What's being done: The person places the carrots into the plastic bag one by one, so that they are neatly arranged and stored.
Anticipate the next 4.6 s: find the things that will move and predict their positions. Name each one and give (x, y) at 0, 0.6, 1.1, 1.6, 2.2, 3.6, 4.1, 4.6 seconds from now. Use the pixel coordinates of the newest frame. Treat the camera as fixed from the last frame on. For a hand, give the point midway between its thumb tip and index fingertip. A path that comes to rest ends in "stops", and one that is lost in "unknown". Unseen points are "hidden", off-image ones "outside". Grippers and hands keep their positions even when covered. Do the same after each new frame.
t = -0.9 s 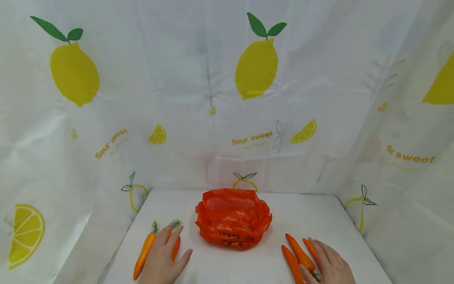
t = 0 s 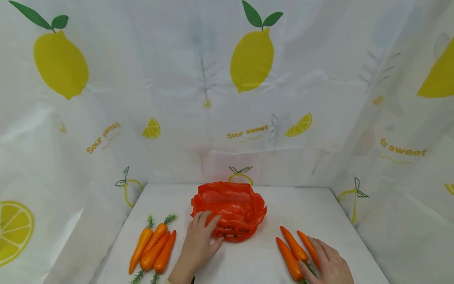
red plastic bag: (229, 211) (229, 211) (230, 220) (227, 234) (228, 237) stops
small orange carrot: (306, 244) (306, 244) (306, 244) (306, 244) (306, 244) (306, 244) (306, 239) (317, 227)
left hand: (226, 226) (202, 208) (201, 219) (196, 233) (196, 235) (198, 234) stops
right hand: (308, 253) (310, 253) (312, 255) (318, 254) (333, 251) (311, 242) (314, 248) (324, 234)

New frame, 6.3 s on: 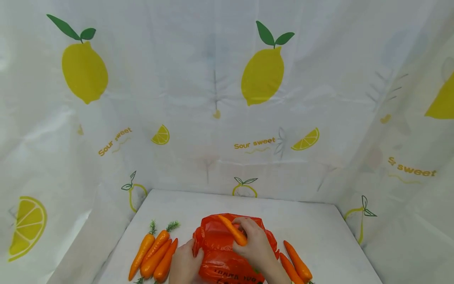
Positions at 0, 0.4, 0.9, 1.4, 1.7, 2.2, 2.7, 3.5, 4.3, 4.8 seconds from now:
small orange carrot: (233, 230) (225, 241) (222, 251) (221, 257) (220, 258) (218, 255) (226, 260) stops
right hand: (238, 235) (229, 245) (226, 257) (225, 263) (225, 264) (229, 249) (249, 233) (297, 240) (305, 266) (306, 273)

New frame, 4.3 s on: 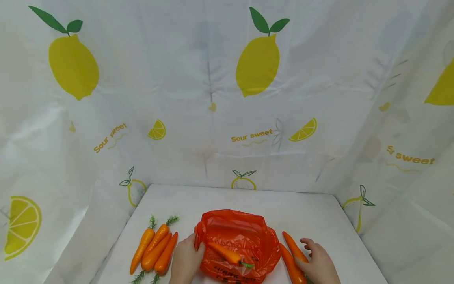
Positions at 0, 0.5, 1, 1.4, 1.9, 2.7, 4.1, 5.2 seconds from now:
plump orange carrot: (294, 248) (296, 249) (295, 249) (297, 248) (300, 237) (273, 222) (231, 237) (231, 242)
right hand: (304, 256) (304, 262) (304, 262) (305, 262) (309, 250) (282, 231) (239, 246) (239, 246)

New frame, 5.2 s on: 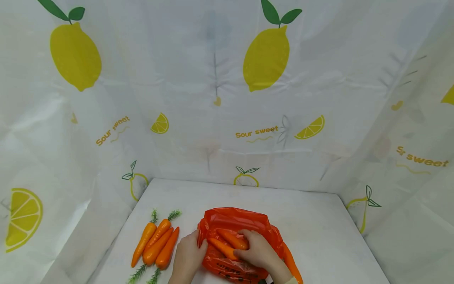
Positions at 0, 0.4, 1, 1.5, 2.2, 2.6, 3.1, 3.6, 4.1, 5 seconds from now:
long orange carrot: (292, 264) (292, 264) (292, 264) (292, 264) (292, 264) (292, 264) (287, 262) (289, 261) (298, 249) (278, 223)
right hand: (241, 244) (253, 230) (283, 231) (293, 238) (296, 250) (289, 254) (286, 257) (289, 255) (298, 241) (276, 216)

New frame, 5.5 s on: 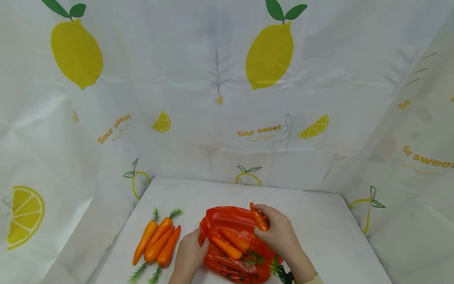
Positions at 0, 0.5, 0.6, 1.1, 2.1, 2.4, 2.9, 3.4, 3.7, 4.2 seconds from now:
long orange carrot: (261, 222) (245, 231) (242, 232) (236, 237) (232, 241) (230, 243) (235, 248) stops
right hand: (259, 219) (241, 228) (239, 230) (234, 237) (231, 244) (231, 243) (235, 239) (253, 236) (264, 237) (271, 250)

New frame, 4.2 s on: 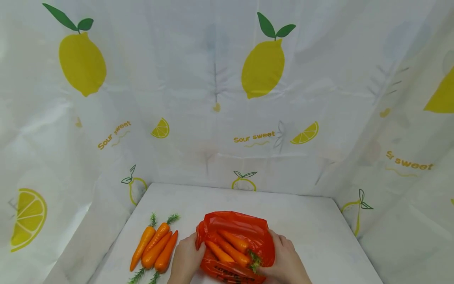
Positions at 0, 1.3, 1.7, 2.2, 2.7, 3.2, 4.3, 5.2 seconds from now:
red plastic bag: (236, 248) (237, 248) (237, 246) (237, 246) (235, 245) (240, 245) (250, 249) (249, 249)
left hand: (208, 243) (206, 243) (206, 242) (206, 242) (207, 243) (211, 244) (218, 240) (151, 228)
right hand: (267, 251) (280, 273) (280, 275) (288, 249) (275, 250) (284, 252) (297, 258) (296, 260)

